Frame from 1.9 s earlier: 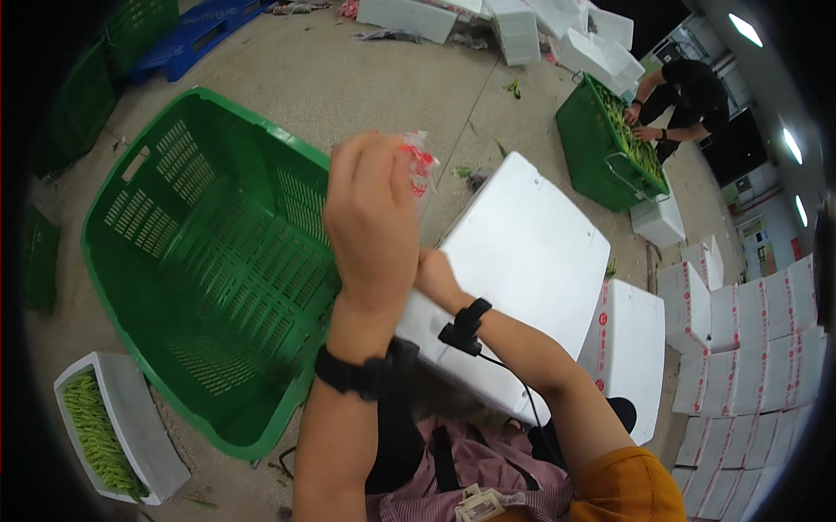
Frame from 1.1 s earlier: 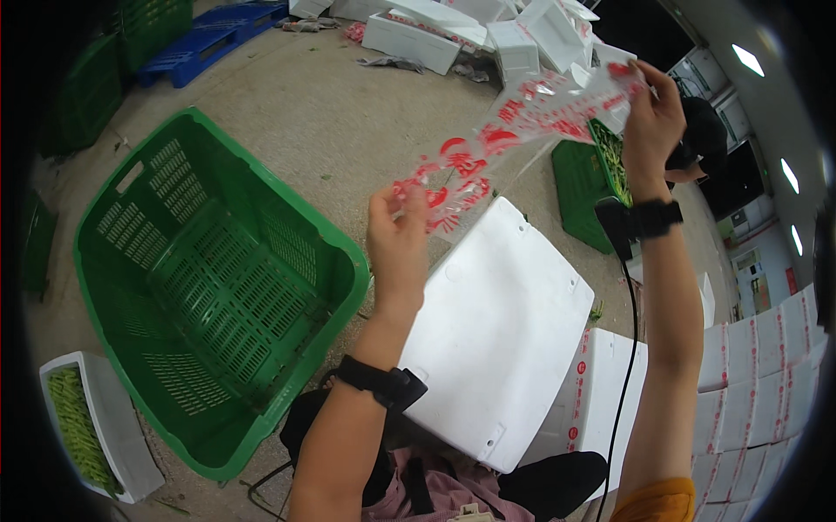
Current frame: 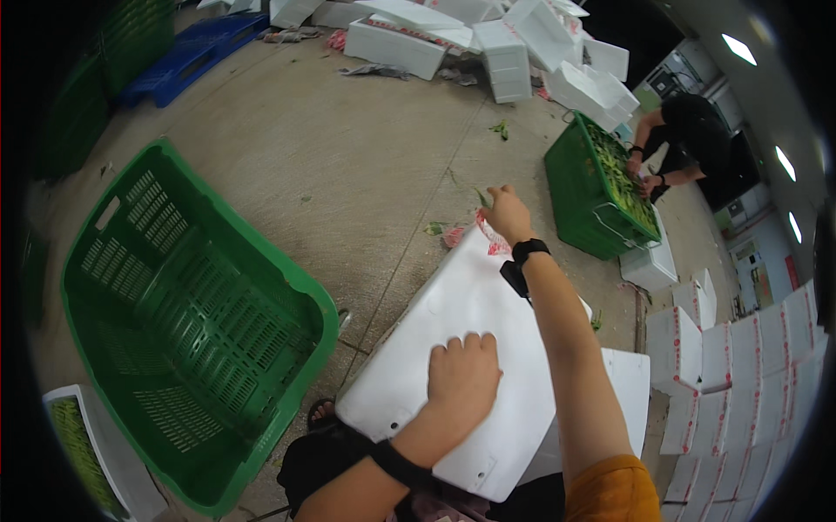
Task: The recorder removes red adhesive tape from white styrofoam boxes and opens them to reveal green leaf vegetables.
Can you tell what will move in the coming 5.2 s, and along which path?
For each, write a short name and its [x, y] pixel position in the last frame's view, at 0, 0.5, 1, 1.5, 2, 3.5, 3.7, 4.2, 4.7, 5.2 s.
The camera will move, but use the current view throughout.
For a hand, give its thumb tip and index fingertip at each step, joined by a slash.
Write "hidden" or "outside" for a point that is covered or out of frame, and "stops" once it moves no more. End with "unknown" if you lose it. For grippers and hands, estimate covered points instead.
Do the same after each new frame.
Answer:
red-printed clear adhesive tape: [491, 236] [507, 229] [526, 246] [573, 271] [527, 362] [496, 402] [506, 412] [496, 416] [496, 416] [499, 395]
white styrofoam box lid: [457, 359] [457, 359] [457, 359] [457, 359] [457, 359] [457, 359] [457, 359] [457, 359] [473, 356] [481, 360]
left hand: [497, 370]/[486, 342] [457, 377]/[460, 348] [473, 405]/[473, 364] [473, 424]/[479, 383] [488, 405]/[490, 354] [464, 459]/[474, 450] [480, 461]/[494, 439] [450, 419]/[463, 387] [375, 350]/[349, 356] [365, 346]/[342, 354]
right hand: [486, 211]/[492, 195] [506, 197]/[511, 195] [471, 214]/[474, 214] [601, 229]/[604, 233] [544, 401]/[540, 398] [469, 463]/[473, 454] [522, 474]/[548, 462] [488, 481]/[487, 475] [502, 480]/[491, 482] [531, 480]/[514, 475]

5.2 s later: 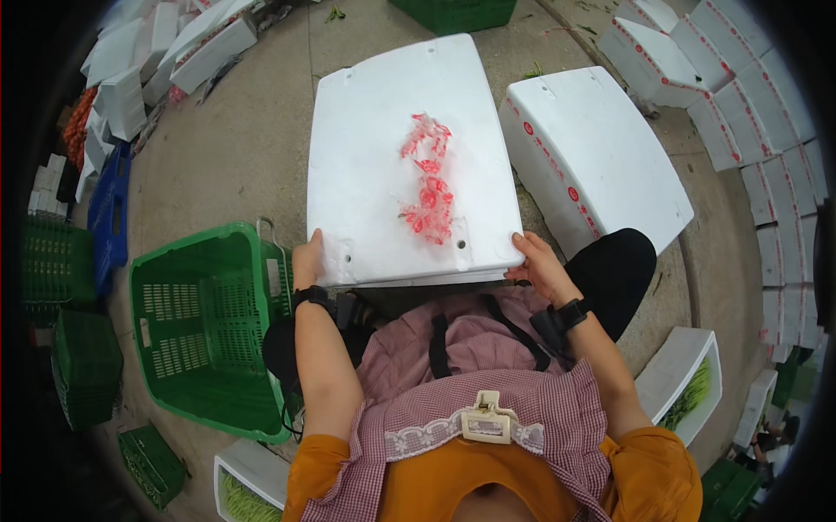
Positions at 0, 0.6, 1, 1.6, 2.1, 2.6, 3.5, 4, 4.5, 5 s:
red-printed clear adhesive tape: [427, 180] [328, 150] [267, 138] [307, 87] [506, 33] [490, 69] [214, 122] [159, 154] stops
white styrofoam box lid: [408, 167] [368, 127] [305, 121] [329, 106] [415, 92] [392, 113] [195, 189] stops
left hand: [318, 230]/[318, 250] [262, 202]/[259, 205] [208, 202]/[207, 198] [194, 218]/[194, 218] [266, 188]/[277, 191] [225, 214]/[217, 219] [231, 176]/[239, 166] [322, 173]/[368, 168] [364, 214]/[411, 189] [428, 279]/[432, 281]
right hand: [518, 235]/[509, 242] [418, 212]/[429, 197] [343, 122]/[360, 119] outside/[415, 11] [706, 46]/[668, 36] [644, 85]/[603, 80] [236, 175]/[247, 168] [325, 231]/[329, 181] [378, 253]/[375, 198] [705, 258]/[703, 249]

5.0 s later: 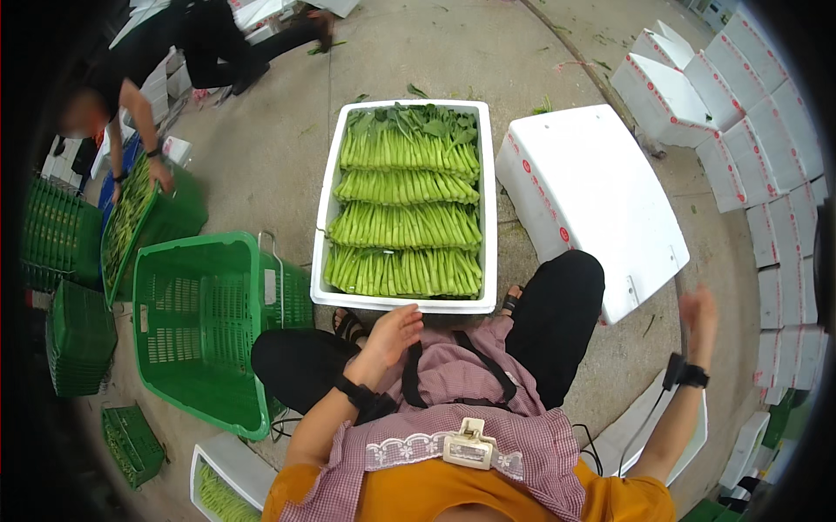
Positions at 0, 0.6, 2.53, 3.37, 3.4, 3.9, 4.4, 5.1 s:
red-printed clear adhesive tape: [543, 198] [543, 198] [561, 239] stops
left hand: [409, 307]/[415, 308] [392, 342]/[377, 310] [235, 294]/[239, 310] [251, 267]/[251, 279] [251, 268]/[251, 280] [252, 270]/[243, 285] [250, 268]/[242, 284] [248, 266]/[243, 272]
right hand: [691, 299]/[690, 290] [654, 289]/[641, 293] [593, 324]/[589, 321] [590, 319]/[586, 318] [591, 320]/[587, 319] [595, 320]/[590, 320] stops

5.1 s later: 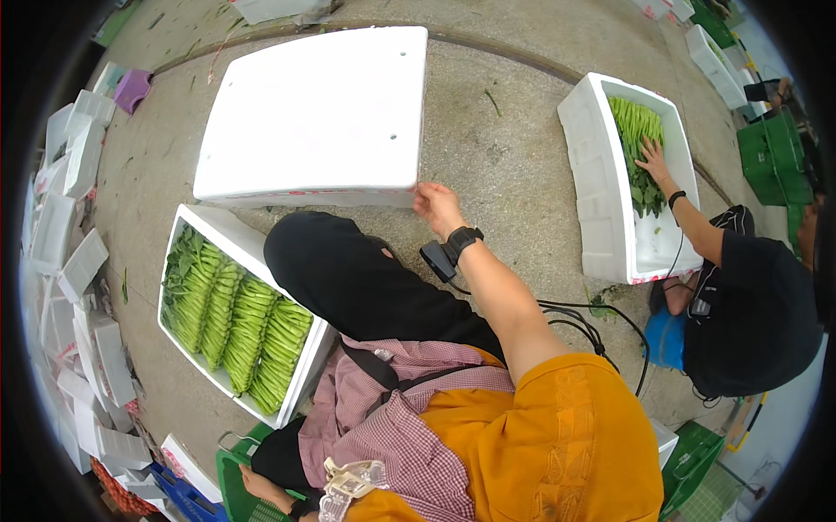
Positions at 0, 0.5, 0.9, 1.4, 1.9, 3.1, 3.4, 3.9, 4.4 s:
red-printed clear adhesive tape: [313, 193] [313, 194] [313, 194] [314, 193] [315, 194] [316, 192] [320, 194] stops
left hand: [239, 465]/[246, 466] [238, 463]/[246, 466] [240, 469]/[249, 469] [240, 468]/[252, 467] [245, 471]/[255, 468] [244, 473]/[257, 472] stops
right hand: [422, 184]/[418, 187] [418, 184]/[413, 190] [420, 188]/[415, 188] [419, 181]/[420, 188] [426, 184]/[425, 189] [422, 164]/[422, 176] [419, 165]/[416, 171] [420, 184]/[423, 179] [403, 194]/[415, 185]

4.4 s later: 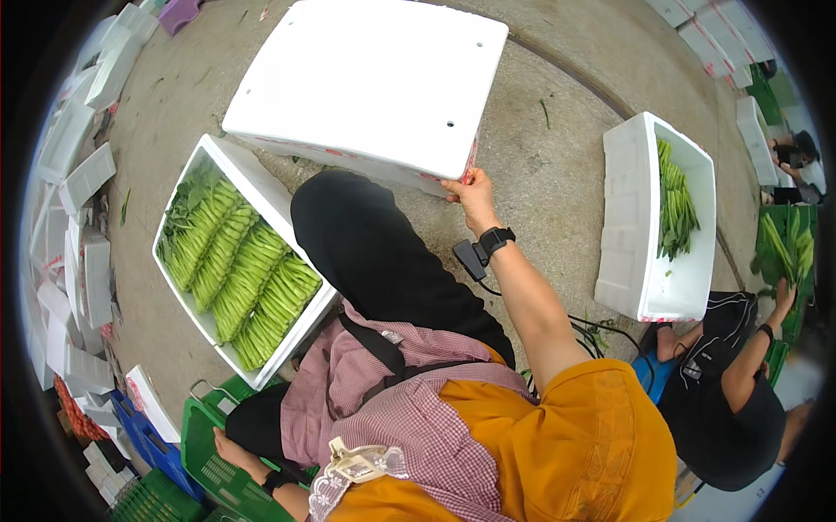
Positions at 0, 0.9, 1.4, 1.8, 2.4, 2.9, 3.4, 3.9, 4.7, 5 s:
red-printed clear adhesive tape: [366, 159] [390, 151] [409, 130] [428, 120] [424, 121] [456, 145] [446, 143] [446, 77] [288, 110] [295, 109]
left hand: [212, 428]/[226, 431] [216, 425]/[227, 427] [215, 435]/[228, 440] [212, 429]/[220, 434] [222, 445]/[232, 451] [221, 444]/[237, 454] [222, 447]/[232, 455] [220, 436]/[226, 440] [230, 452]/[243, 459] [226, 447]/[237, 450]
right hand: [444, 180]/[459, 175] [435, 117]/[435, 118] [501, 90]/[512, 101] [507, 118]/[512, 103] [504, 103]/[501, 106] [618, 43]/[613, 44] [513, 80]/[510, 88] outside [337, 76]/[312, 74] [347, 162]/[345, 159]

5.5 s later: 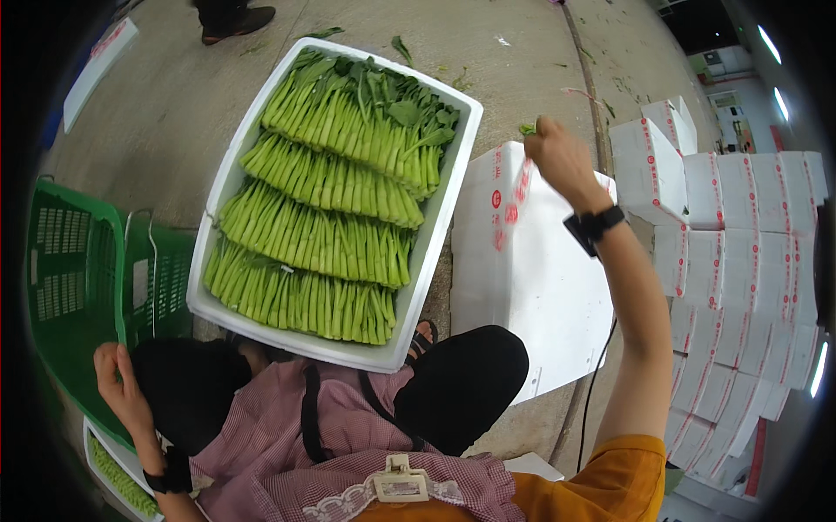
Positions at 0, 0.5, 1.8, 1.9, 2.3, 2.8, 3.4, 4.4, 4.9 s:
red-printed clear adhesive tape: [515, 202] [579, 58] [654, 187] [625, 154] [558, 141] [562, 147] [553, 144] [632, 262] [607, 378]
left hand: [118, 347]/[122, 357] [116, 347]/[120, 358] [142, 347]/[131, 350] [145, 341]/[130, 344] [145, 370]/[142, 389] [156, 377]/[153, 399] [154, 348]/[144, 366] [148, 327]/[132, 336] [166, 308]/[143, 322]
right hand: [534, 150]/[537, 153] [655, 1]/outside [620, 203]/[633, 189] [605, 178]/[616, 168] [558, 161]/[571, 164] [581, 153]/[580, 153] [557, 154]/[559, 154] [644, 318]/[639, 319] [607, 440]/[600, 443]

